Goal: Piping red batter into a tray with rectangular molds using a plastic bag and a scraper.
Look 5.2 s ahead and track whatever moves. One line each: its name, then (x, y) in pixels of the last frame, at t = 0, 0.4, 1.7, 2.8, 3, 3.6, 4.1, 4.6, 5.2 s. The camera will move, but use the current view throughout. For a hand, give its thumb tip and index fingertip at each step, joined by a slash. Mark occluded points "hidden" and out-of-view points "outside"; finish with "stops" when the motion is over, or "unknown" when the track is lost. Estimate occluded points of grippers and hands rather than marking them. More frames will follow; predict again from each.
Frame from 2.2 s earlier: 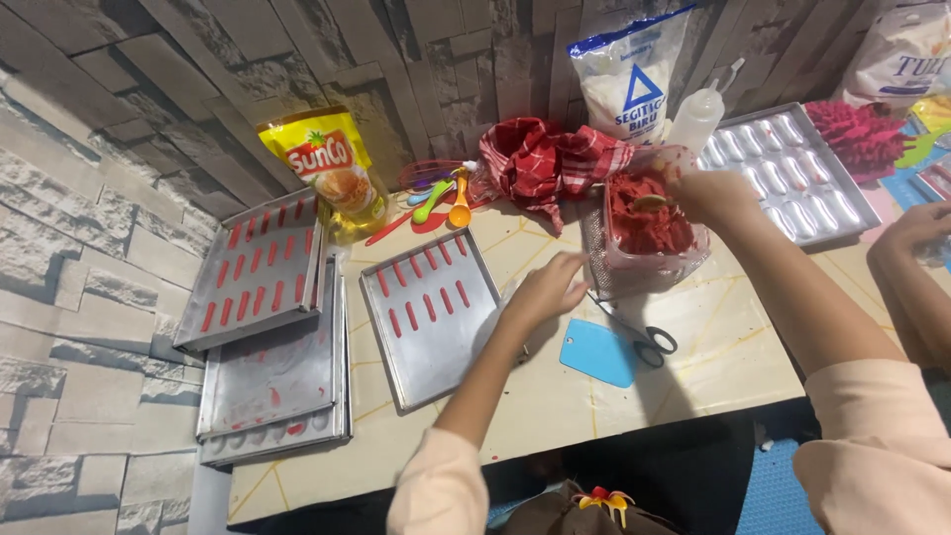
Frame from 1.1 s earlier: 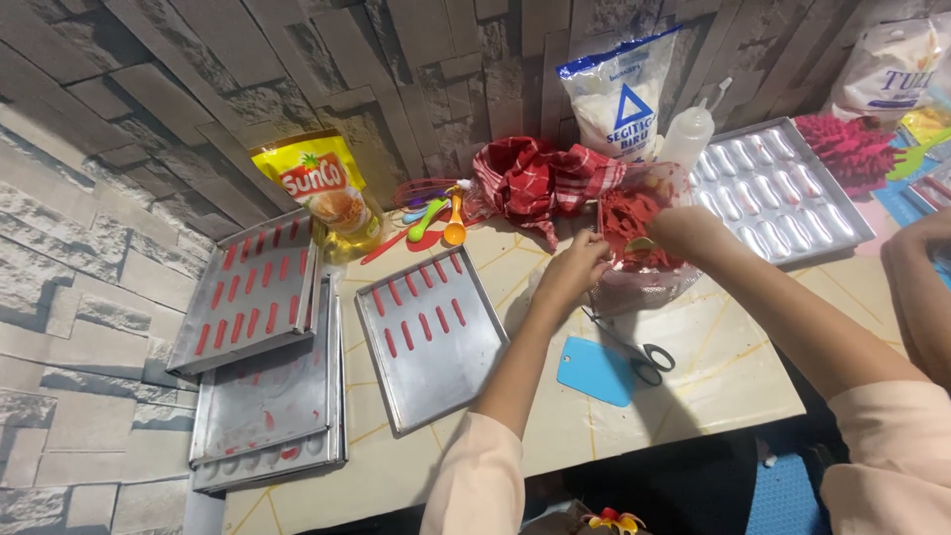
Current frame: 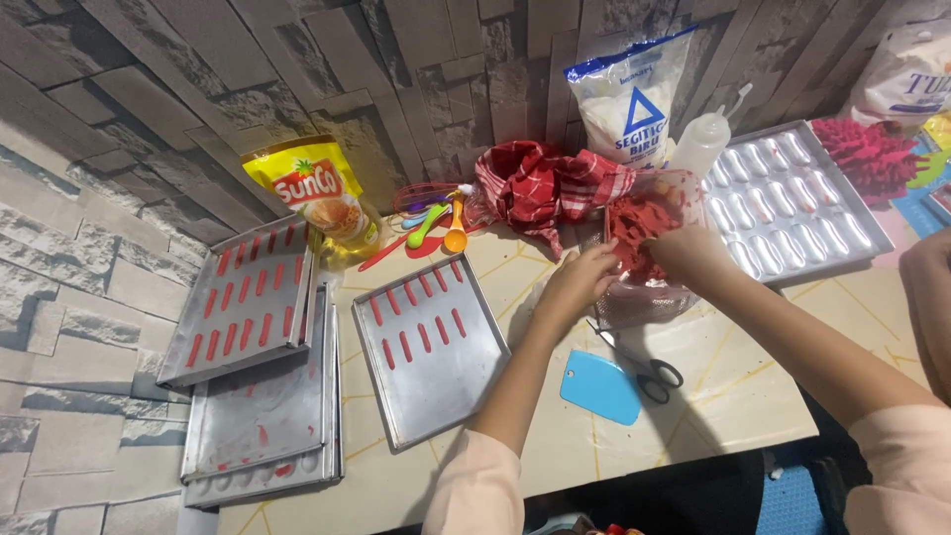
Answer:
green plastic spoon: (648, 245) (660, 251) (638, 227) (632, 244) (632, 254) (674, 252) (624, 326) (592, 355) (546, 386)
clear plastic piping bag: (528, 315) (528, 315) (528, 315) (528, 315) (528, 315) (553, 328) (528, 330) (521, 371) (534, 395)
left hand: (614, 284)/(617, 272) (612, 282)/(612, 277) (608, 285)/(606, 273) (619, 287)/(615, 281) (616, 288)/(614, 282) (584, 286)/(564, 250) (492, 314)/(482, 298) (494, 349)/(486, 329) (494, 361)/(492, 339)
right hand: (657, 261)/(668, 263) (675, 269)/(671, 275) (660, 249)/(667, 248) (647, 271)/(645, 267) (651, 278)/(648, 275) (692, 269)/(673, 261) (653, 357)/(632, 326) (614, 380)/(592, 361) (559, 405)/(555, 431)

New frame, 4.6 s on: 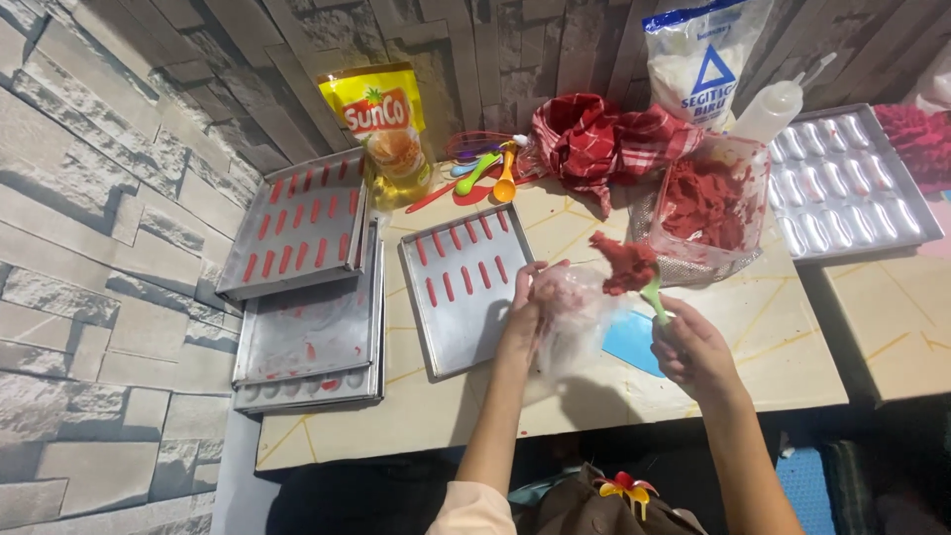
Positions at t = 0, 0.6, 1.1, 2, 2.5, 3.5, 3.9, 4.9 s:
green plastic spoon: (652, 294) (611, 314) (619, 351) (607, 328) (600, 335) (587, 347) (583, 360) (599, 368)
clear plastic piping bag: (569, 314) (580, 337) (573, 315) (582, 309) (606, 293) (603, 355) (607, 372) (599, 370)
left hand: (554, 282)/(545, 265) (556, 291)/(550, 275) (539, 286)/(545, 277) (589, 319)/(596, 283) (631, 364)/(656, 335) (563, 340)/(568, 308) (549, 322)/(602, 332) (534, 327)/(569, 318)
right hand: (673, 318)/(651, 301) (622, 332)/(615, 356) (639, 368)/(623, 395) (625, 358)/(618, 348) (625, 350)/(609, 337) (644, 369)/(644, 364) (633, 370)/(637, 370) (645, 378)/(652, 384)

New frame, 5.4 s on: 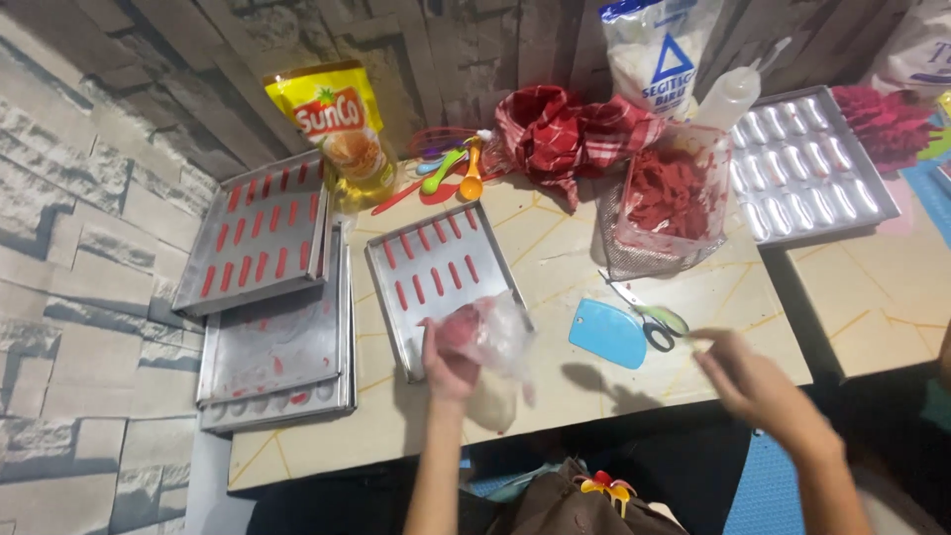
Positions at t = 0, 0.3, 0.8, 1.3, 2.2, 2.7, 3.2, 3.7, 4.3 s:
green plastic spoon: (673, 322) (704, 210) (663, 155) (648, 160) (637, 169) (681, 148) (676, 154) (671, 162) (659, 184)
clear plastic piping bag: (484, 336) (493, 340) (539, 272) (539, 272) (539, 272) (599, 290) (594, 274) (588, 278) (587, 278)
left hand: (435, 319)/(469, 307) (500, 324)/(506, 321) (618, 262)/(635, 235) (620, 266)/(641, 229) (626, 269)/(641, 249) (630, 247)/(642, 222) (603, 230)/(611, 209) stops
right hand: (697, 362)/(694, 341) (738, 246)/(726, 228) (657, 155)/(670, 180) (654, 183)/(657, 182) (644, 189)/(649, 188) (657, 157)/(663, 162) (661, 165)/(658, 167) (655, 169)/(654, 175) (658, 194)/(656, 194)

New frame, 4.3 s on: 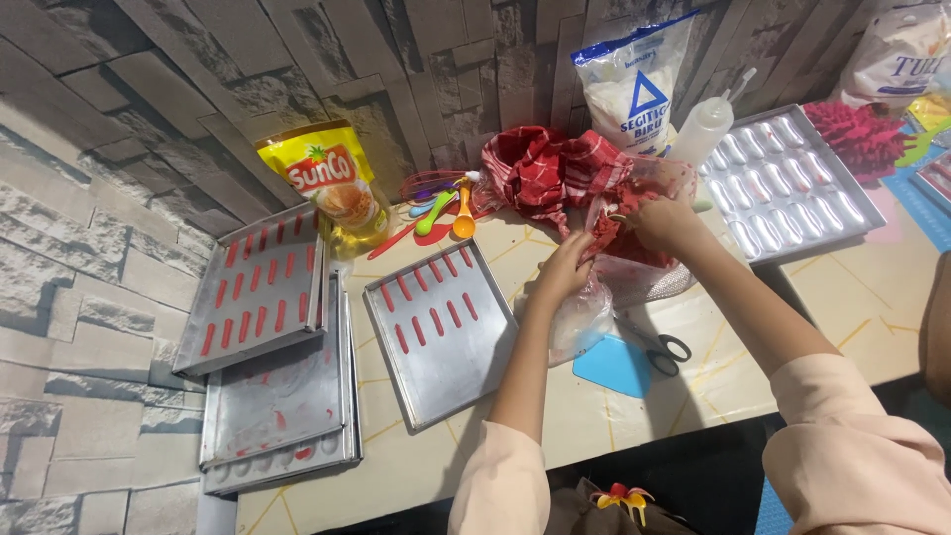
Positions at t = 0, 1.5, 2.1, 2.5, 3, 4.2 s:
green plastic spoon: (642, 215) (585, 348) (599, 329) (580, 348) stops
clear plastic piping bag: (581, 314) (537, 324) (555, 309) (566, 329) (576, 337) (568, 346)
left hand: (589, 262)/(594, 240) (496, 279)/(497, 272) (527, 300)/(521, 277) (537, 330)/(547, 285) (532, 326)/(568, 311) (529, 321)/(561, 312)
right hand: (641, 226)/(641, 225) (605, 378)/(587, 351) (603, 367)/(586, 347) (619, 365)/(595, 353) (652, 355)/(600, 341) (649, 331)/(608, 336)

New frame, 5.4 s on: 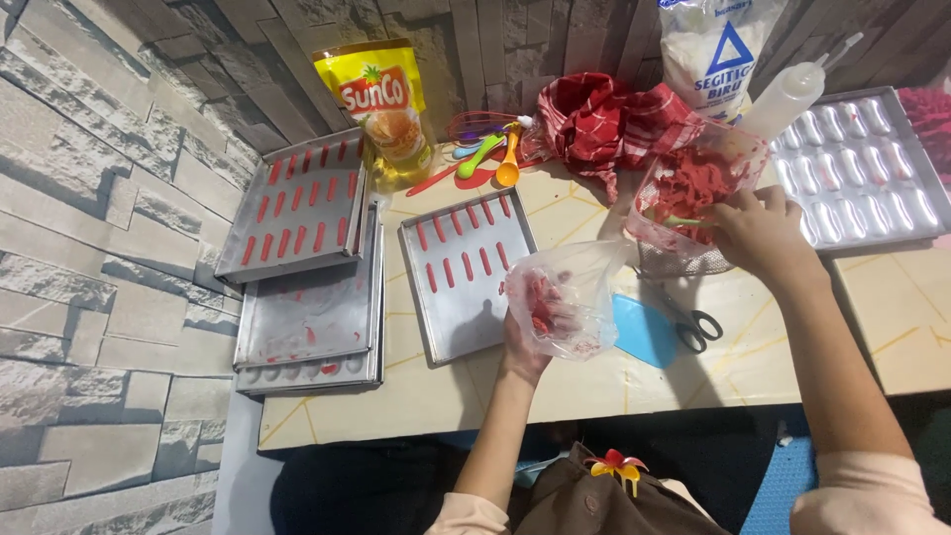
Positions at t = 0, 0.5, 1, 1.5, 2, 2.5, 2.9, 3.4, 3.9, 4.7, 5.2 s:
green plastic spoon: (687, 221) (730, 244) stops
clear plastic piping bag: (562, 299) (562, 304) (542, 297) (567, 280) (584, 271) (638, 416) (643, 406) (716, 403) (646, 321) (645, 268) (645, 262)
left hand: (527, 273)/(566, 274) (531, 283)/(538, 283) (522, 312)/(493, 296) (512, 260)/(515, 272) (476, 263)/(489, 266) (619, 448)/(635, 452) (443, 437)/(449, 403) (413, 436)/(421, 417) (432, 444)/(444, 432) (609, 342)/(600, 322) (598, 344)/(587, 356)
right hand: (704, 235)/(692, 213) (622, 295)/(604, 294) (601, 272)/(592, 272) (649, 262)/(621, 242) (669, 263)/(687, 236) (556, 425)/(577, 383) (589, 432)/(566, 411) (676, 393)/(656, 385) (620, 311)/(606, 318) (585, 291)/(570, 279) (634, 251)/(602, 247)

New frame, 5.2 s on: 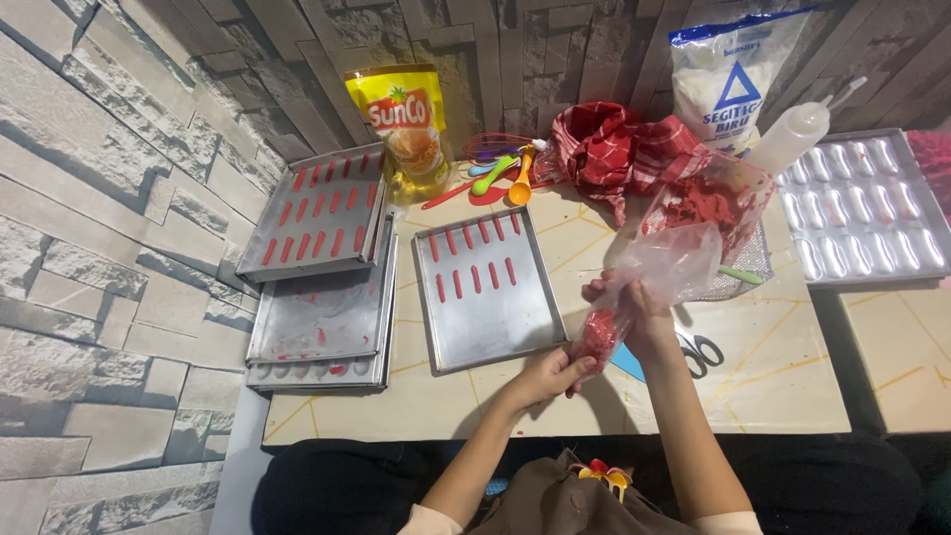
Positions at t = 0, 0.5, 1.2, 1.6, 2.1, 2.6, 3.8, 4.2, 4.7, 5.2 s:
clear plastic piping bag: (642, 285) (641, 302) (657, 266) (646, 243) (605, 290) (575, 355) (578, 348) (566, 363) (559, 369) (554, 300)
blue plastic scraper: (627, 360) (627, 360) (627, 360) (627, 360) (627, 360) (631, 354) (628, 378) (637, 386) (641, 395) (641, 395)
metal tray with two rows of batter strips: (486, 290) (486, 290) (486, 290) (489, 291) (467, 279) stops
left hand: (593, 361)/(582, 372) (568, 386)/(567, 380) (553, 372)/(552, 355) (518, 374)/(522, 353) (471, 357)/(472, 338) (553, 336)/(563, 320) (583, 397)/(587, 359) (536, 389)/(554, 367) (521, 379)/(524, 362) (553, 358)/(546, 317)
right hand: (632, 274)/(602, 269) (601, 304)/(608, 282) (635, 278)/(630, 281) (630, 262)/(632, 236) (578, 303)/(568, 273) (622, 392)/(618, 330) (651, 434)/(620, 383) (646, 397)/(636, 378) (568, 352)/(565, 343) (585, 301)/(585, 266)

